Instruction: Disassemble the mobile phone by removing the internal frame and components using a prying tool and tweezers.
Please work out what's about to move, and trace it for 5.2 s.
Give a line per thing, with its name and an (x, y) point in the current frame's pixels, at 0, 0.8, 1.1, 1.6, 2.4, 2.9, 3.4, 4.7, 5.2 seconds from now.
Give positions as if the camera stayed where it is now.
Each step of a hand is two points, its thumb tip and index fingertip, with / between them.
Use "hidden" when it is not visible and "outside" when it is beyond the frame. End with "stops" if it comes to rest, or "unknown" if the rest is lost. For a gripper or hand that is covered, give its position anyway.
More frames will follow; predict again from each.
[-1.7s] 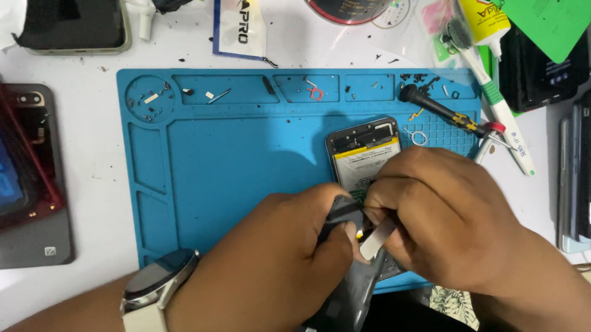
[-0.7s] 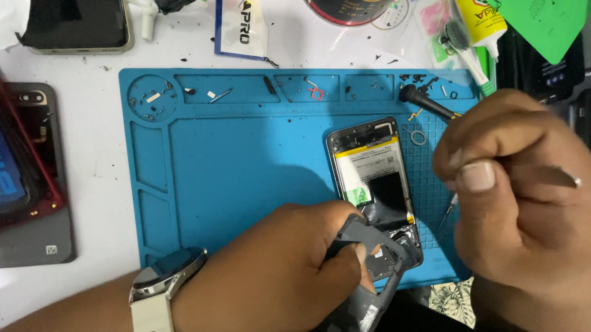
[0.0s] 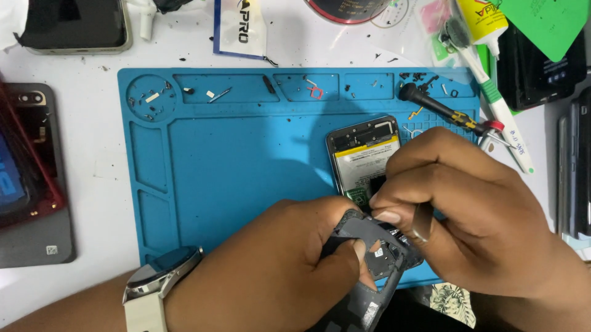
dark gray phone back cover: (340, 315) (343, 322) (348, 321) (341, 314) (336, 317) (339, 320) (353, 324) (331, 297) (334, 293)
curved metal tweezers: (421, 221) (494, 210) (498, 170) (502, 119) (393, 246) (390, 256) (477, 217) (546, 151) (469, 208)
left hand: (359, 245)/(355, 260) (361, 255)/(365, 282) (365, 258)/(377, 285) (366, 245)/(377, 261) (354, 243)/(372, 255) (343, 261)/(366, 293) (343, 280)/(351, 305) (362, 223)/(375, 246) (362, 216)/(380, 230)
right hand: (397, 202)/(380, 203) (430, 184)/(427, 179) (501, 123)/(488, 125) (432, 107)/(452, 117) (372, 203)/(356, 205) (367, 216)/(364, 217) (424, 181)/(416, 184) outside/(522, 96) (417, 214)/(425, 196)

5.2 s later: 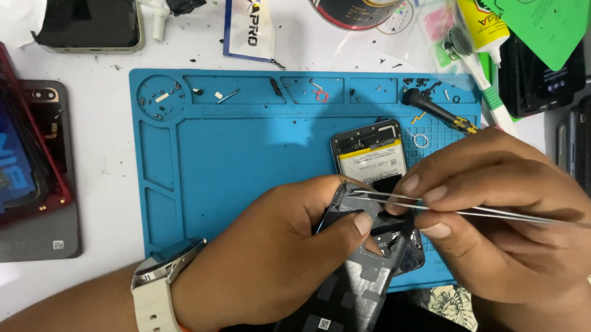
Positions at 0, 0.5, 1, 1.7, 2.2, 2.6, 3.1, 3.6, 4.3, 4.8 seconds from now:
dark gray phone back cover: (339, 290) (339, 298) (346, 314) (349, 313) (302, 84) (233, 123) (203, 115) (216, 109) (238, 109) (228, 110)
curved metal tweezers: (471, 210) (466, 205) (468, 203) (470, 196) (550, 128) (477, 215) (475, 179) (432, 184) (409, 196) (411, 184)
left hand: (367, 216)/(384, 231) (362, 224)/(374, 245) (372, 253)/(361, 281) (379, 254)/(392, 274) (330, 198)/(357, 138) (325, 153)/(360, 165) (313, 162)/(343, 136) (315, 162)/(344, 151) (320, 163)/(347, 170) (318, 163)/(348, 171)
right hand: (420, 215)/(428, 198) (404, 213)/(408, 198) (425, 226)/(417, 209) (416, 220)/(414, 198) (542, 121)/(546, 90) (426, 206)/(428, 208) (434, 185)/(476, 172) (448, 172)/(387, 165) (382, 201)/(371, 173) (386, 191)/(371, 161)

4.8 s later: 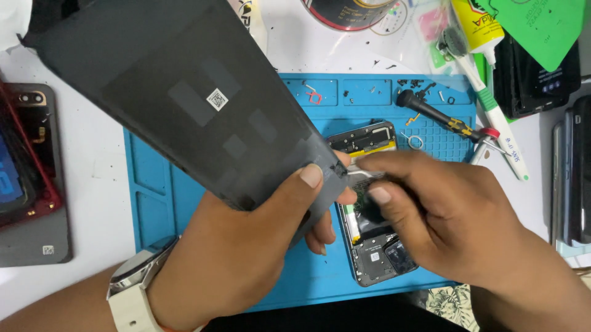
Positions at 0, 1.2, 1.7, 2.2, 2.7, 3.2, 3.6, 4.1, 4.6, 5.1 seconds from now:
dark gray phone back cover: (220, 113) (252, 113) (244, 114) (228, 114) (233, 114) (255, 110) (292, 110) (298, 130) (313, 141) (309, 137)
curved metal tweezers: (406, 187) (390, 196) (389, 194) (402, 199) (405, 184) (383, 188) (381, 220) (392, 219) (398, 241) (393, 226)
left hand: (312, 167)/(343, 174) (317, 179)/(346, 201) (314, 178)/(338, 214) (318, 172)/(346, 197) (318, 171)/(346, 192) (320, 162)/(337, 213) (318, 180)/(357, 186) (314, 186)/(351, 208) (320, 201)/(342, 235) (316, 198)/(337, 227)
right hand: (382, 194)/(366, 164) (367, 201)/(346, 181) (356, 179)/(361, 171) (372, 199)/(370, 175) (386, 179)/(383, 160) (355, 187)/(355, 178) (374, 207)/(356, 198) (370, 229)/(362, 196) (369, 250)/(367, 216) (367, 233)/(360, 209)

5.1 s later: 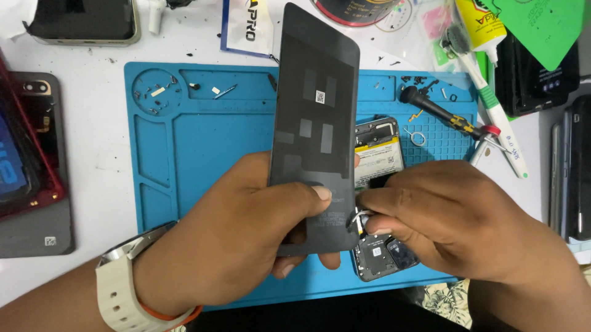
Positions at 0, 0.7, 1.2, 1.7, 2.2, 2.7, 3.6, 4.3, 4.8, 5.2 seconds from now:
dark gray phone back cover: (316, 131) (323, 137) (306, 116) (308, 106) (348, 146) (352, 184) (392, 260) (407, 230) (385, 239) (368, 259)
curved metal tweezers: (397, 219) (400, 225) (396, 230) (461, 167) (475, 138) (487, 114) (494, 155) (530, 135) (511, 125) (391, 230)
left hand: (322, 191)/(342, 220) (326, 199)/(349, 228) (321, 180)/(331, 227) (329, 175)/(365, 140) (353, 225)/(380, 223) (330, 265)/(362, 256) (333, 277)/(401, 240) (351, 256)/(406, 164) (342, 242)/(406, 190) (345, 253)/(376, 246)
right hand: (372, 227)/(365, 203) (401, 236)/(374, 213) (376, 239)/(371, 216) (431, 148)/(427, 158) (458, 127)/(443, 144) (450, 89)/(449, 85) (421, 170)/(428, 175) (457, 148)/(467, 163) (501, 149)/(459, 88) (383, 218)/(348, 178)

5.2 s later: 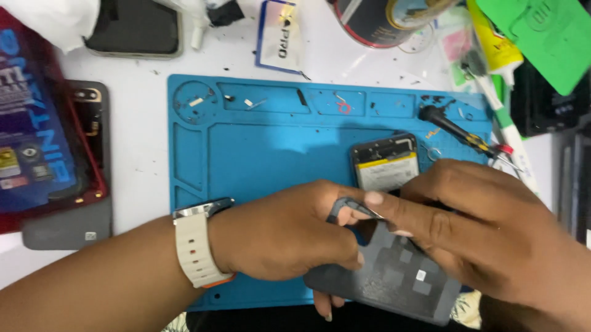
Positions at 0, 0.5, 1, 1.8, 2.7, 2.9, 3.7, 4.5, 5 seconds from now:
dark gray phone back cover: (388, 266) (378, 264) (376, 263) (379, 260) (378, 265) (379, 269) (369, 276) stops
curved metal tweezers: (411, 240) (399, 225) (386, 215) (391, 211) (384, 215) (385, 208) (391, 226) (390, 217) (400, 216)
left hand: (367, 260)/(394, 254) (355, 258)/(376, 258) (354, 258)/(366, 274) (353, 248)/(375, 249) (353, 258)/(375, 269) (355, 262)/(391, 268) (349, 264)/(388, 273) (351, 265)/(351, 286) (348, 271)/(355, 286)
right hand: (402, 228)/(374, 190) (398, 228)/(379, 197) (389, 220)/(365, 191) (393, 214)/(377, 191) (396, 219)/(373, 202) (410, 228)/(380, 200) (407, 246)/(378, 216) (383, 231)/(371, 194) (387, 235)/(380, 199)

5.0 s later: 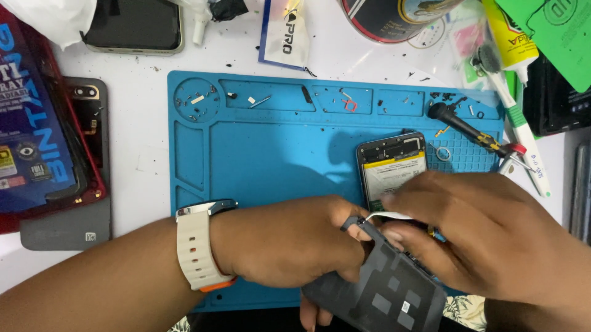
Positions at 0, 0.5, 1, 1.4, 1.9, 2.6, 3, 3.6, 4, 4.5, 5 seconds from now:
dark gray phone back cover: (379, 286) (380, 284) (380, 280) (379, 281) (378, 279) (378, 276) (380, 275) (381, 275) (383, 272) (387, 275) (383, 277)
curved metal tweezers: (411, 221) (402, 219) (382, 207) (368, 212) (367, 211) (365, 210) (370, 210) (377, 211) (370, 200) (372, 206) (374, 212)
left hand: (357, 277)/(363, 292) (356, 273)/(384, 287) (359, 271)/(375, 287) (358, 273)/(357, 285) (358, 270)/(369, 290) (361, 270)/(368, 284) (364, 266)/(370, 277) (361, 263)/(374, 268) (362, 262)/(379, 275) (364, 263)/(370, 272) (362, 269)/(376, 280)
right hand: (397, 241)/(390, 203) (423, 218)/(388, 201) (403, 240)/(387, 210) (400, 235)/(376, 210) (406, 241)/(371, 211) (400, 241)/(371, 209) (399, 230)/(376, 207) (403, 234)/(388, 214) (396, 234)/(379, 204) (411, 240)/(377, 204) (406, 237)/(372, 199)

